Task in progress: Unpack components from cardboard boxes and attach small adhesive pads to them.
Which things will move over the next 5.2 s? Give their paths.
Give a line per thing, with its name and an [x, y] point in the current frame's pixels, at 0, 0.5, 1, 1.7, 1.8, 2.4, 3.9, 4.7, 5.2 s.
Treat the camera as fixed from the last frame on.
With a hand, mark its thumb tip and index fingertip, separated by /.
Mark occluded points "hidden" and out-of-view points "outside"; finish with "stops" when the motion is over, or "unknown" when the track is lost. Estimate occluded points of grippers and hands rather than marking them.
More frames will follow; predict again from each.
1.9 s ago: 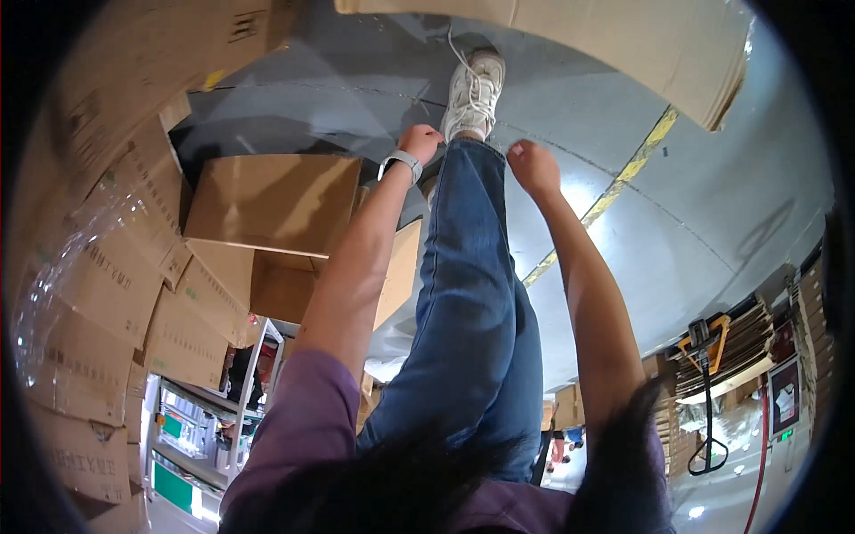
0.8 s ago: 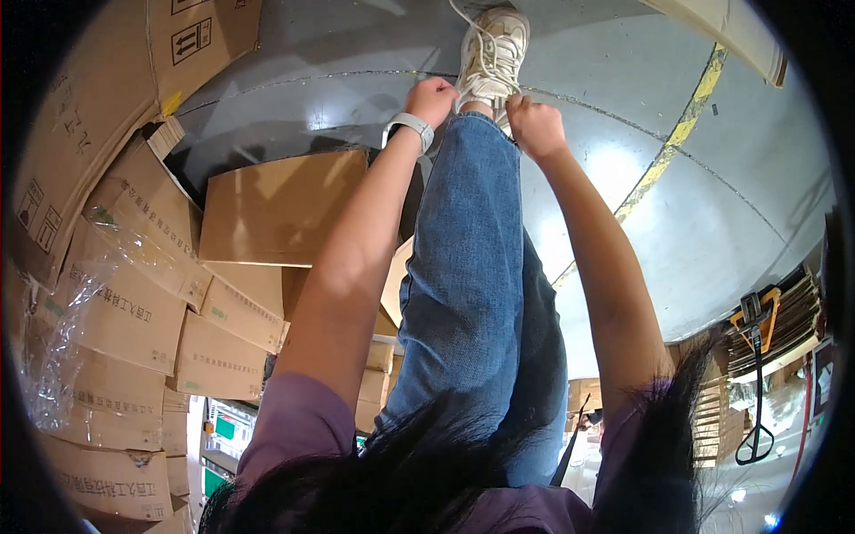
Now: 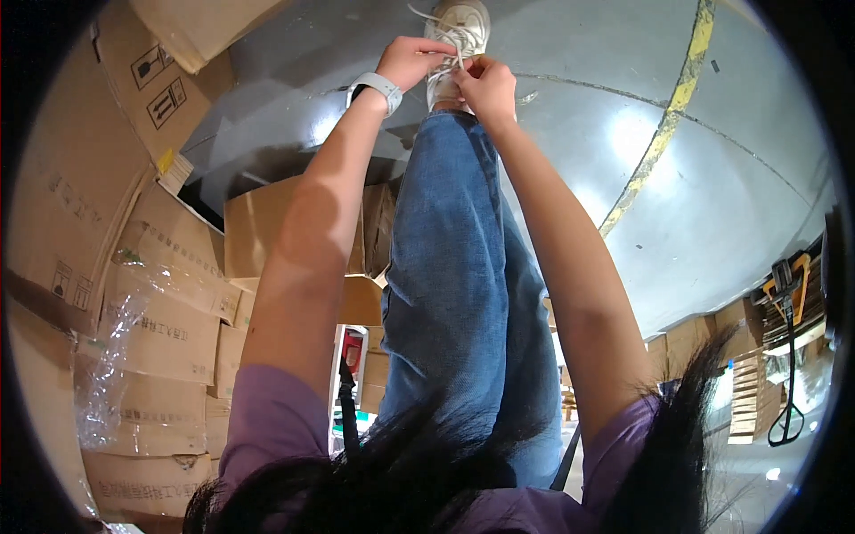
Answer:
left hand: [443, 60]/[454, 51] [441, 61]/[444, 56] [420, 44]/[417, 51] [419, 93]/[412, 96] [414, 85]/[407, 88] [469, 74]/[452, 80] [333, 227]/[341, 230] unknown
right hand: [452, 71]/[463, 66] [537, 78]/[545, 75] [476, 76]/[481, 79] [508, 88]/[499, 84] [502, 93]/[492, 90] [463, 69]/[453, 63] [606, 301]/[605, 287] unknown

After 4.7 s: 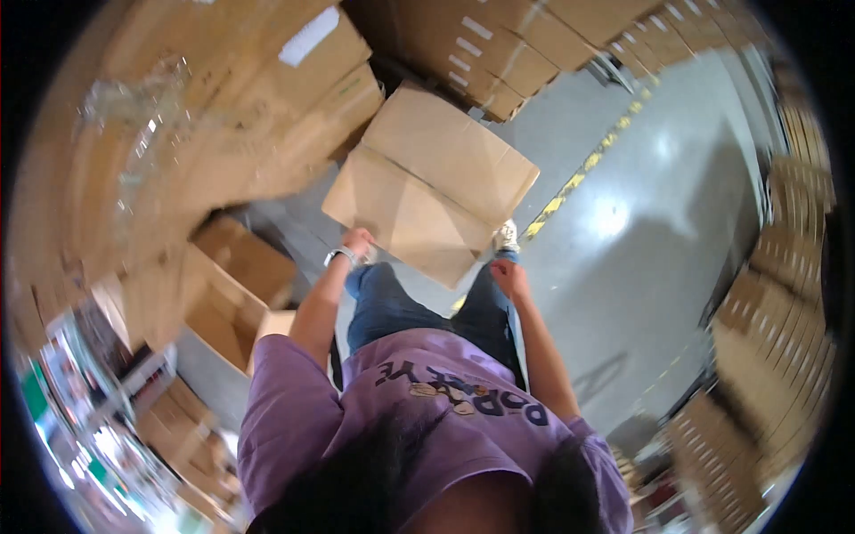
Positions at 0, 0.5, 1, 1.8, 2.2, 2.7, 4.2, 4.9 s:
large taped cardboard box: [430, 183] [430, 183] [450, 190] [427, 229] [396, 353] [343, 419] [228, 409] [228, 409]
left hand: [371, 233]/[374, 241] [440, 282]/[438, 300] [420, 267]/[428, 276] [382, 327]/[390, 328] [400, 456]/[411, 452] [378, 512]/[387, 507] [269, 463]/[270, 462] [211, 432]/[214, 431]
right hand: [497, 262]/[497, 259] [522, 154]/[526, 140] [497, 136]/[509, 134] [494, 210]/[501, 214] [394, 281]/[403, 282] [277, 394]/[285, 395] [180, 528]/[179, 525] [120, 490]/[119, 493]

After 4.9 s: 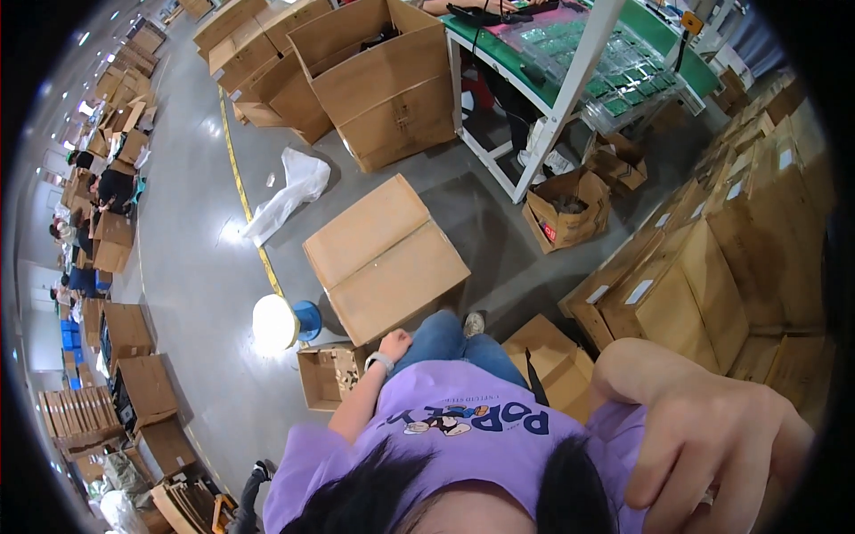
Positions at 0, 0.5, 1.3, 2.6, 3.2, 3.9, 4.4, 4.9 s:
black utility knife: hidden hidden hidden [446, 145] [354, 276] [357, 276] [421, 217] [415, 208]
left hand: [409, 340]/[407, 341] [351, 157]/[346, 139] [406, 111]/[363, 85] [453, 328]/[456, 326] [429, 303]/[432, 303] [432, 300]/[436, 298] [417, 293]/[422, 293] [387, 270]/[377, 259]

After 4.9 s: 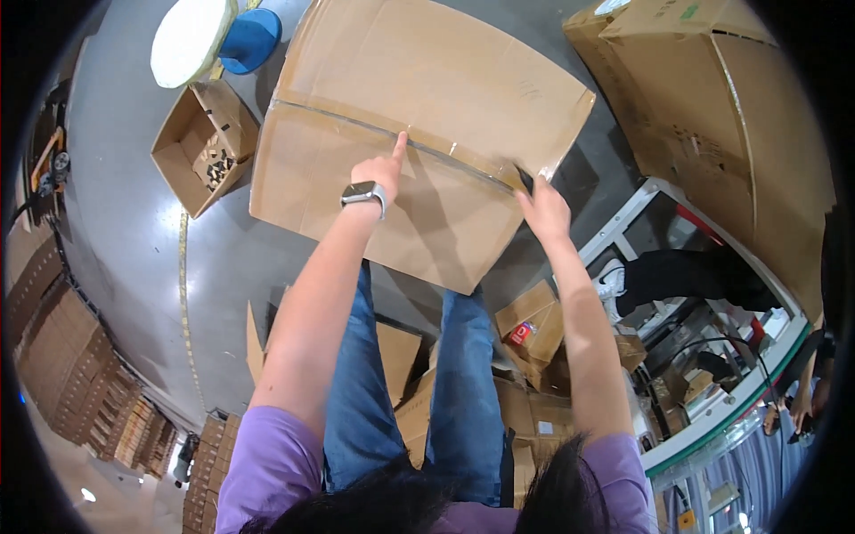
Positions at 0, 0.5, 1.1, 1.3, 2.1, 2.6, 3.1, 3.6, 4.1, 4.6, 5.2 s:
large taped cardboard box: [414, 140] [416, 145] [406, 155] [389, 178] [413, 172] [390, 165] [429, 153] [442, 136] [410, 151] [395, 136] [422, 127]
black utility knife: [526, 180] [466, 130] [474, 131] [457, 171] [447, 273] [505, 240] [535, 204] [588, 210] [315, 69] hidden [620, 206]
left hand: [382, 172]/[397, 133] [392, 162]/[402, 135] [366, 259]/[375, 243] [345, 323]/[352, 291] [373, 345]/[375, 338] [372, 263]/[376, 264] [424, 133]/[412, 154] [438, 113]/[433, 147] [537, 160]/[526, 191] [613, 45]/[596, 56] [502, 122]/[491, 142]
right hand: [518, 195]/[535, 185] [460, 155]/[480, 134] [475, 158]/[487, 134] [458, 189]/[466, 174] [442, 283]/[452, 276] [506, 243]/[507, 244] [524, 214]/[525, 217] [578, 217]/[579, 216] [343, 46]/[328, 45] unknown

